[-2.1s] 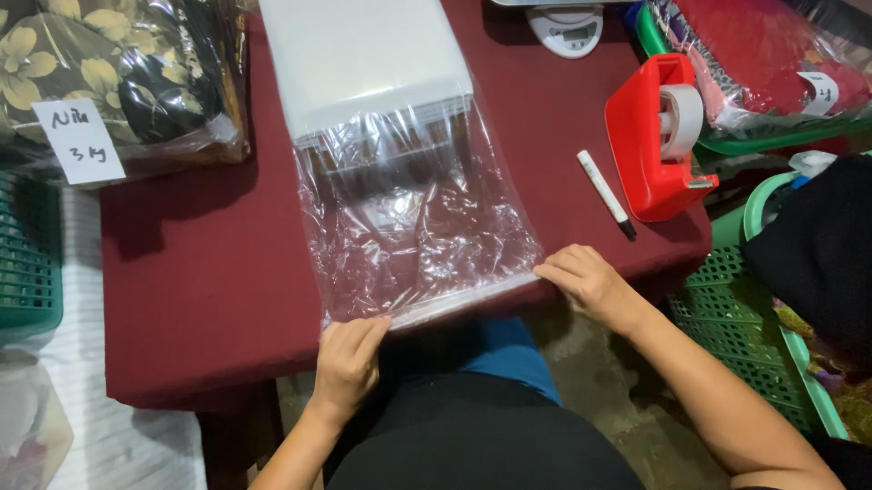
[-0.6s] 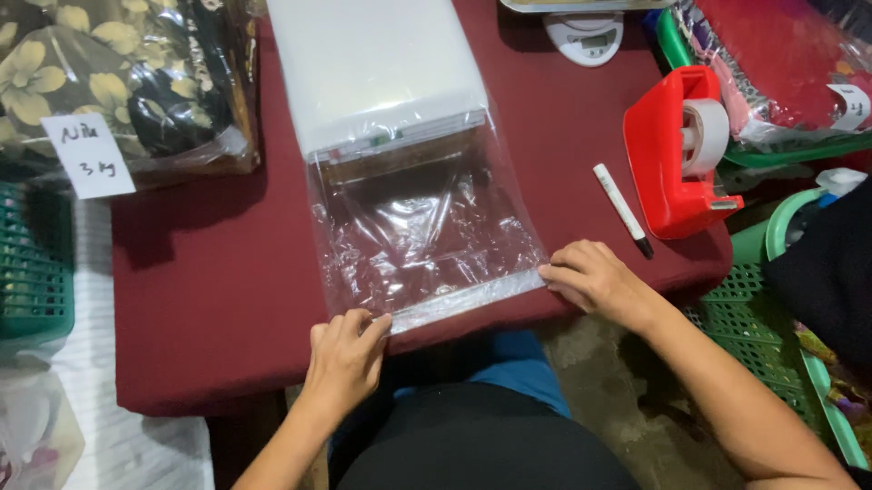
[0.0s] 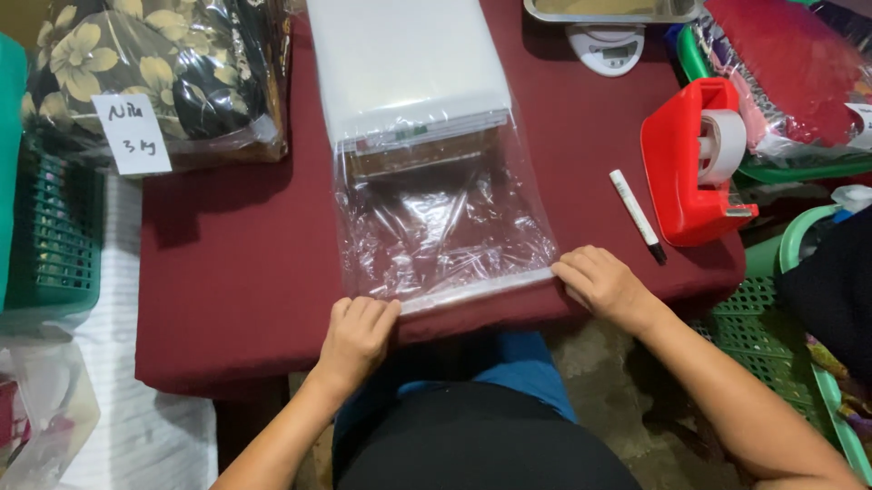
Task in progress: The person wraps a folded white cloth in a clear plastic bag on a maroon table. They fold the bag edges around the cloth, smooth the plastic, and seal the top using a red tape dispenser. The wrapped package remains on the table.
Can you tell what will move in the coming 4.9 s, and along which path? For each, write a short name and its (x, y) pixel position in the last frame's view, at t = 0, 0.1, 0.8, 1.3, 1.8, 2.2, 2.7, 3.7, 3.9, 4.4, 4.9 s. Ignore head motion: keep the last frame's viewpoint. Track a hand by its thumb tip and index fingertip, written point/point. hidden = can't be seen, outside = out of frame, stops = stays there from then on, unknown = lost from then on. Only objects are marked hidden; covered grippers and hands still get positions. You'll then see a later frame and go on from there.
clear plastic bag with folded white cloth: (428, 147) (426, 147) (423, 141) (420, 139) (421, 128) (419, 123) (418, 122) (418, 115) stops
left hand: (387, 318)/(394, 303) (384, 317)/(392, 304) (378, 303)/(382, 290) (385, 308)/(388, 288) (374, 303)/(387, 287) (368, 299)/(390, 277) (374, 298)/(387, 273) (390, 290)/(410, 265) (392, 289)/(411, 260) (397, 278)/(412, 252) (389, 275)/(410, 248)
right hand: (568, 284)/(555, 265) (570, 281)/(557, 264) (562, 260)/(553, 251) (553, 271)/(546, 253) (559, 267)/(546, 250) (562, 255)/(546, 242) (558, 263)/(543, 241) (568, 256)/(553, 240) (575, 251)/(554, 233) (554, 250)/(551, 231) (551, 243)/(546, 226)

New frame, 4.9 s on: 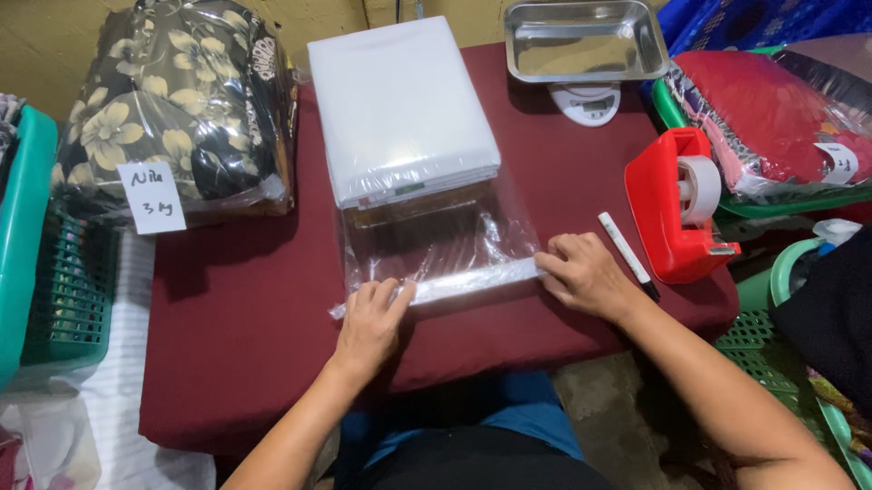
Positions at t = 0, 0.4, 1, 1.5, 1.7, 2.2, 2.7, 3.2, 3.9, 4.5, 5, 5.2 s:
left hand: (391, 311)/(411, 284) (386, 306)/(406, 282) (388, 299)/(404, 271) (387, 287)/(403, 263) (385, 286)/(403, 262) (382, 285)/(402, 263) (356, 294)/(357, 275) (331, 279)/(331, 273) (345, 295)/(345, 291) (333, 287)/(334, 287) (334, 286)/(328, 284) (332, 293)/(321, 289)
right hand: (545, 276)/(539, 260) (548, 270)/(536, 256) (553, 255)/(540, 244) (544, 260)/(534, 240) (543, 259)/(533, 239) (538, 252)/(532, 239) (512, 261)/(493, 247) (507, 252)/(486, 242) (500, 248)/(483, 240) stops

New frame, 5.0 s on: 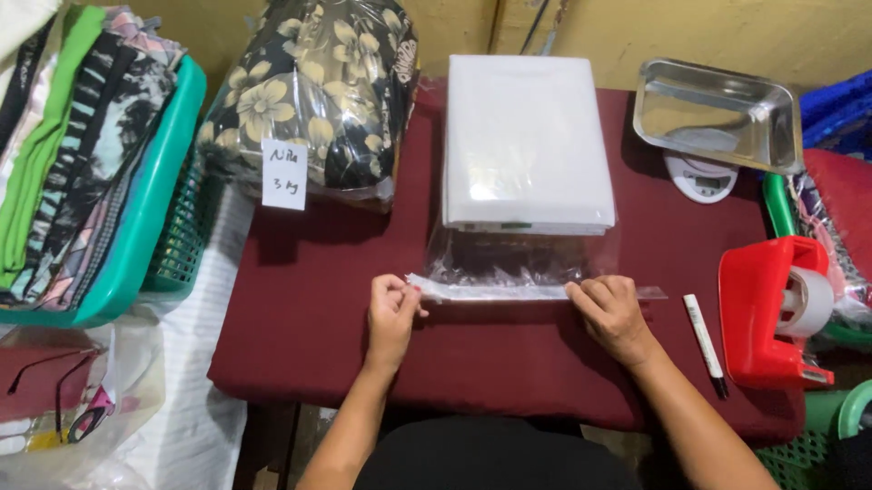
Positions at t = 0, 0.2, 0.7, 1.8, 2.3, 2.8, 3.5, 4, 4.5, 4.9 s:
clear plastic bag with folded white cloth: (526, 174) (527, 176) (523, 174) (523, 169) (522, 166) (526, 165) (527, 159) stops
left hand: (411, 288)/(406, 283) (410, 294)/(400, 288) (465, 297)/(479, 285) (465, 293)/(484, 273) (460, 283)/(478, 266) (458, 280)/(479, 262) (463, 269)/(480, 253) (464, 261)/(478, 244) (462, 258)/(473, 242) (460, 256)/(469, 242)
right hand: (583, 298)/(569, 286) (581, 298)/(569, 287) (580, 300)/(570, 286) (596, 301)/(597, 284) (606, 294)/(600, 277) (607, 287)/(601, 273) (609, 273)/(603, 263) (603, 269)/(602, 254) (606, 264)/(606, 252) (608, 260)/(606, 250)

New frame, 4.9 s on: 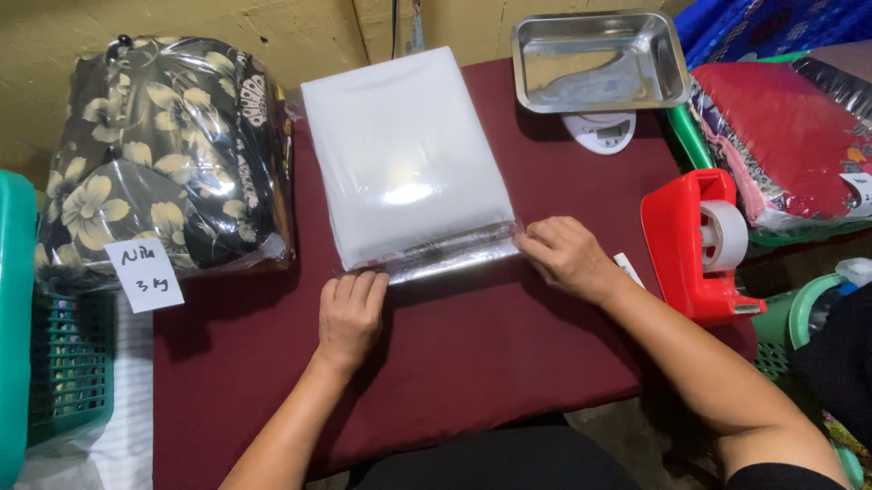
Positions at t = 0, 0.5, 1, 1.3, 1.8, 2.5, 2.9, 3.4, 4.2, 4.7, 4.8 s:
left hand: (377, 291)/(382, 274) (366, 286)/(371, 280) (356, 294)/(354, 283) (339, 295)/(337, 289) (340, 289)/(333, 278) (429, 261)/(434, 184) (440, 249)/(443, 176) (442, 244)/(447, 170) stops
right hand: (527, 249)/(520, 241) (525, 243)/(524, 236) (517, 241)/(518, 236) (515, 239)/(516, 233) (514, 236)/(519, 232) (516, 227)/(520, 220) (515, 224)/(518, 201) (746, 265)/(742, 261) (742, 286)/(721, 274) (736, 303)/(718, 285) (736, 304)/(719, 292)

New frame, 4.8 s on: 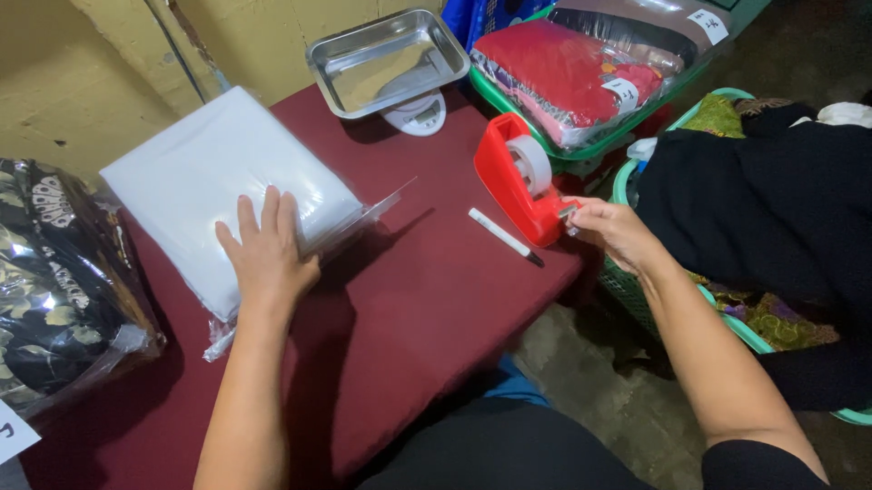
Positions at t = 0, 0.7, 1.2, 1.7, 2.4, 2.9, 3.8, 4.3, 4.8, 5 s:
piece of clear tape: (561, 203) (567, 213) (577, 221) (397, 241) (361, 224) (355, 225) (351, 217) hidden hidden hidden
right hand: (575, 217)/(564, 214) (574, 223)/(566, 223) (582, 228)/(582, 230) (410, 246)/(401, 235) (356, 227)/(370, 219) (354, 226)/(369, 220) (351, 221)/(368, 216) (362, 231)/(388, 217) (348, 226)/(354, 194) (355, 217)/(355, 184)

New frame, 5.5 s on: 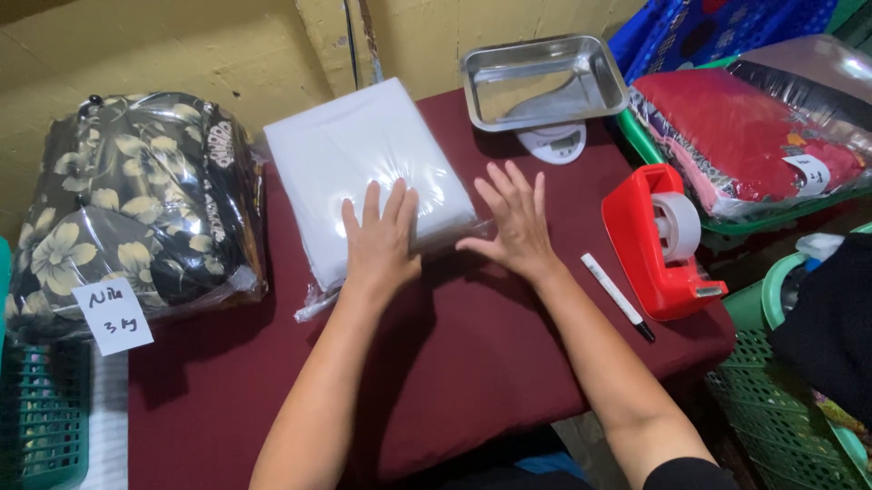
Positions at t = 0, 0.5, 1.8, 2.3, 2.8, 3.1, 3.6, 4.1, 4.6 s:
piece of clear tape: hidden hidden hidden hidden (676, 253) (682, 263) (683, 270) (699, 290) (453, 264)
left hand: (412, 255)/(410, 189) (411, 256)/(408, 190) (367, 273)/(372, 206) (372, 268)/(376, 200) (371, 268)/(373, 200) (373, 268)/(373, 200) (369, 268)/(372, 200) (363, 269)/(365, 201) (368, 277)/(371, 209)
right hand: (462, 245)/(477, 180) (462, 240)/(470, 178) (708, 239)/(718, 227) (680, 250)/(673, 259) (696, 261)/(682, 252) (697, 273)/(684, 263) (690, 281)/(685, 285) (695, 299)/(696, 296) (453, 270)/(463, 250)

